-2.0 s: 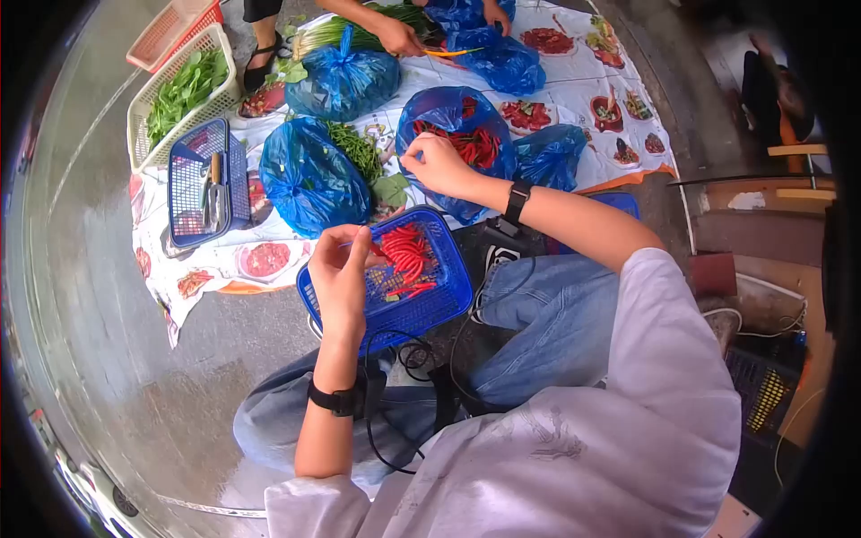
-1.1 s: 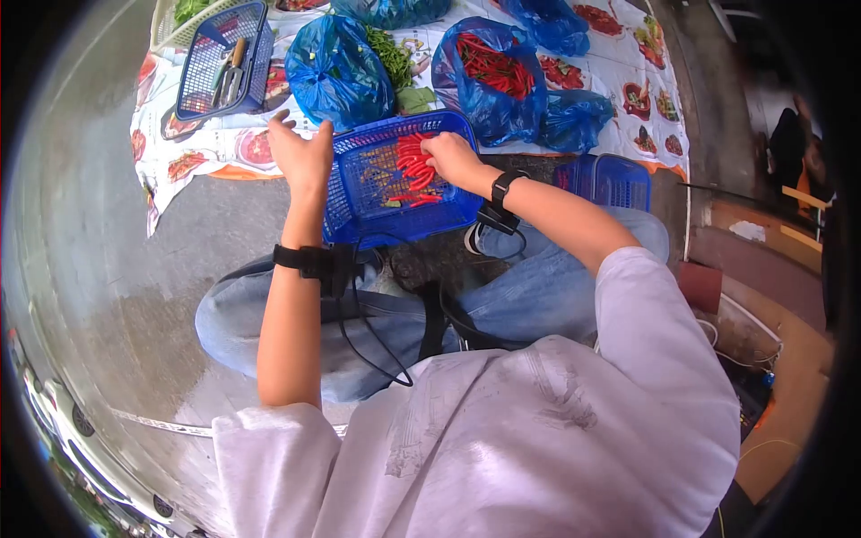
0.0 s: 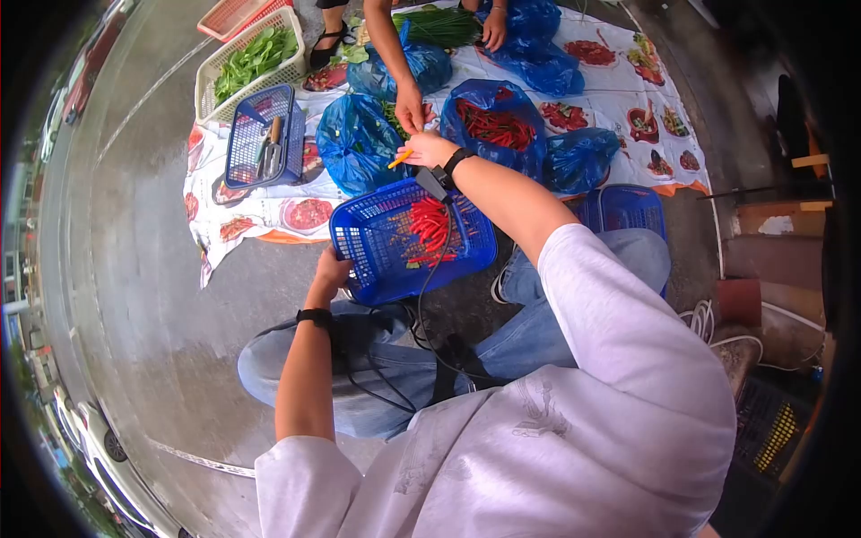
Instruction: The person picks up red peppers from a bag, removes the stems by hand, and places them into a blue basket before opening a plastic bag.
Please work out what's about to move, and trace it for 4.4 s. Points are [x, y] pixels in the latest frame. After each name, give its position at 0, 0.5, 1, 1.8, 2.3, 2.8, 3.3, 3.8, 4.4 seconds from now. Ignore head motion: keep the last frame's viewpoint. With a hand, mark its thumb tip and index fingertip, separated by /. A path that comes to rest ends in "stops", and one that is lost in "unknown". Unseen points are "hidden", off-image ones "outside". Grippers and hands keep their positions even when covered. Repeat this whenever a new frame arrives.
blue plastic basket: [413, 239] [424, 223] [416, 240] [317, 173] [374, 208] [409, 234] [419, 219] [417, 217] [415, 233]
long yellow chili pepper: [401, 159] [483, 114] [553, 150] [437, 237] hidden hidden hidden hidden hidden
left hand: [350, 261]/[352, 247] [354, 255]/[356, 243] [348, 260]/[346, 245] [263, 236]/[265, 222] [304, 249]/[305, 237] [336, 251]/[336, 247] [323, 227]/[336, 237] [315, 244]/[326, 246] [341, 253]/[337, 253]
right hand: [400, 143]/[400, 142] [483, 96]/[470, 101] [552, 141]/[543, 140] [443, 226]/[440, 229] [485, 144]/[477, 167] [491, 234]/[484, 221] [498, 227]/[492, 216] [502, 232]/[492, 216] [492, 237]/[492, 222]

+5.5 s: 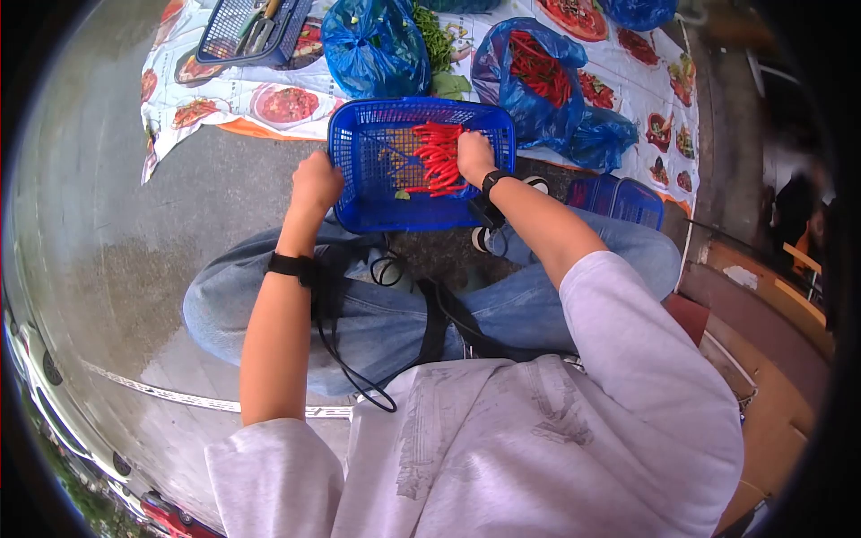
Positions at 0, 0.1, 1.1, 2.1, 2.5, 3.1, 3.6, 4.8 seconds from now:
red chili pepper: hidden hidden [533, 82] [515, 102] [510, 117] [538, 115] [543, 116] [447, 136]
left hand: [337, 168]/[326, 169] [338, 167]/[325, 169] [401, 107]/[383, 103] [516, 112]/[511, 94] [515, 127]/[517, 110] [529, 127]/[538, 112] [539, 128]/[542, 112] [440, 45]/[429, 35]
right hand: [467, 145]/[466, 148] [463, 144]/[463, 144] [541, 94]/[539, 86] [553, 108]/[554, 79] [533, 118]/[530, 112] [556, 119]/[546, 122] [564, 117]/[548, 120] [456, 158]/[451, 152]

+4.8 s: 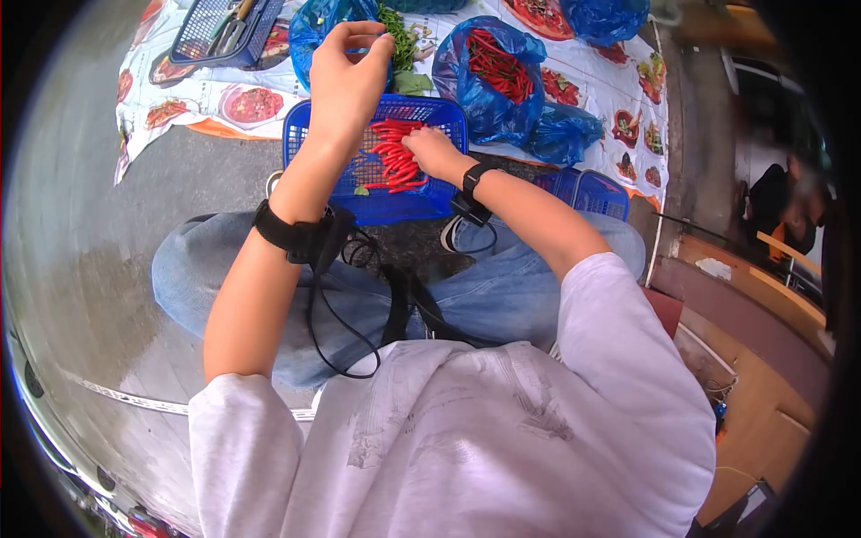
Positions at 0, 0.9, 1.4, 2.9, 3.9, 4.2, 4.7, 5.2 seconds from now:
red chili pepper: hidden [510, 82] [552, 73] [476, 114] [407, 87] [423, 112] [418, 130] hidden
left hand: [387, 37]/[379, 30] [407, 40]/[408, 40] [451, 94]/[450, 68] [461, 129]/[479, 105] [394, 60]/[393, 62] [379, 46]/[346, 39] [403, 61]/[378, 39] [407, 70]/[405, 44]
right hand: [414, 154]/[410, 147] [505, 85]/[518, 90] [552, 73]/[548, 76] [492, 118]/[487, 118] [423, 66]/[417, 53] [424, 125]/[432, 120] [438, 142]/[432, 135] [500, 75]/[501, 68]

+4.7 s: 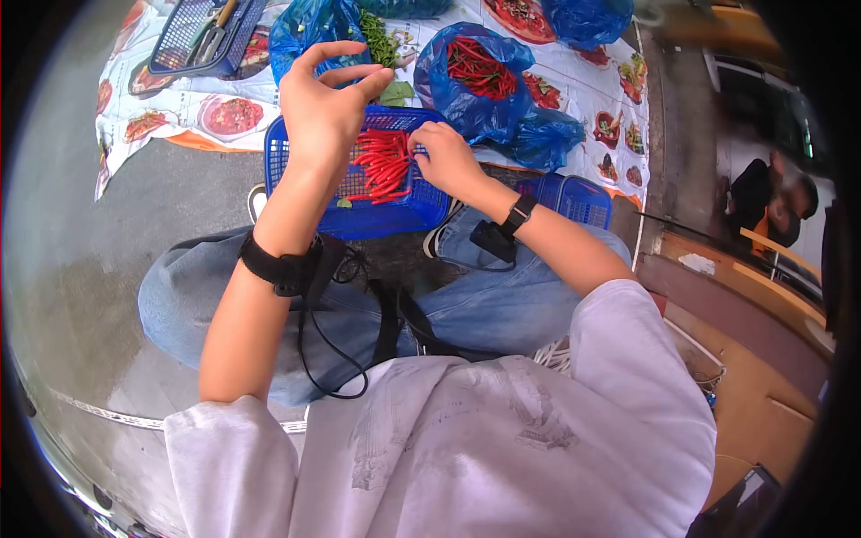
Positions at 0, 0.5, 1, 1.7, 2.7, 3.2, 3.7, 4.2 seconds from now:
red chili pepper: hidden [482, 79] [483, 96] [469, 121] [429, 94] [413, 127] [412, 134] hidden
left hand: [390, 76]/[364, 52] [394, 85]/[392, 57] [439, 117]/[444, 74] [462, 132]/[471, 115] [436, 105]/[430, 96] [357, 53]/[338, 41] [370, 52]/[360, 42] [389, 63]/[386, 58]
right hand: [422, 155]/[417, 148] [483, 81]/[483, 74] [486, 105]/[489, 98] [483, 124]/[481, 127] [452, 36]/[454, 24] [415, 136]/[418, 134] [424, 143]/[424, 131] [485, 84]/[487, 75]

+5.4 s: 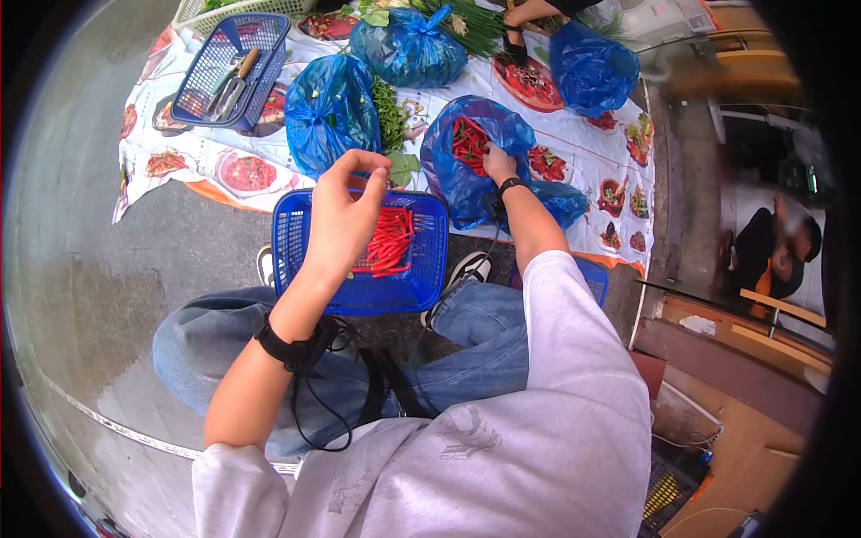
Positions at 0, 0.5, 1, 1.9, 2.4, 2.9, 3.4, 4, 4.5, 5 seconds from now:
red chili pepper: [483, 152] [487, 149] [462, 241] [447, 228] [453, 240] [407, 205] [392, 220] hidden hidden hidden
red chili pepper: hidden hidden hidden hidden hidden hidden hidden hidden [483, 161] [466, 195]
left hand: [383, 174]/[385, 168] [387, 176]/[391, 168] [459, 255]/[467, 228] [437, 243]/[447, 229] [447, 247]/[455, 237] [411, 188]/[409, 181] [356, 151]/[338, 137] [363, 155]/[358, 137] [374, 155]/[375, 146] [437, 213]/[437, 175]
right hand: [482, 154]/[485, 146] [490, 144]/[493, 139] [479, 229]/[464, 235] [461, 233]/[463, 229] [471, 241]/[462, 240] [466, 143]/[456, 131] [399, 226]/[403, 220] [502, 175]/[499, 171] [481, 163]/[485, 161] [519, 202]/[524, 197]

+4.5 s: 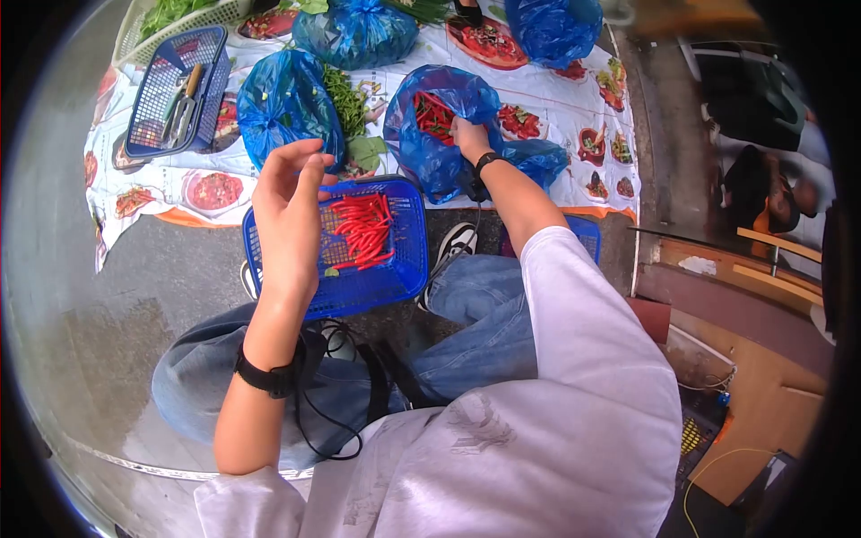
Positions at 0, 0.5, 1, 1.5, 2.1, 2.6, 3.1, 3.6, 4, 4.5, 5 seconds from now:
red chili pepper: [451, 130] [431, 175] [412, 219] [422, 229] [421, 211] [365, 204] [359, 220] hidden hidden hidden hidden
red chili pepper: hidden hidden hidden hidden hidden hidden hidden hidden hidden [452, 125] [431, 184]
left hand: [320, 155]/[321, 144] [399, 204]/[391, 164] [408, 226]/[410, 212] [418, 244]/[425, 227] [418, 226]/[416, 214] [358, 183]/[354, 181] [318, 155]/[296, 134] [314, 167]/[306, 139] [331, 172]/[328, 144] [342, 170]/[344, 153] [408, 185]/[407, 168]
right hand: [449, 132]/[453, 130] [490, 173]/[494, 167] [446, 222]/[447, 205] [438, 231]/[435, 230] [449, 204]/[432, 205] [385, 100]/[389, 77] [368, 225]/[371, 219] [413, 166]/[413, 164] [453, 132]/[449, 120] [451, 135]/[457, 129] [446, 191]/[428, 199]

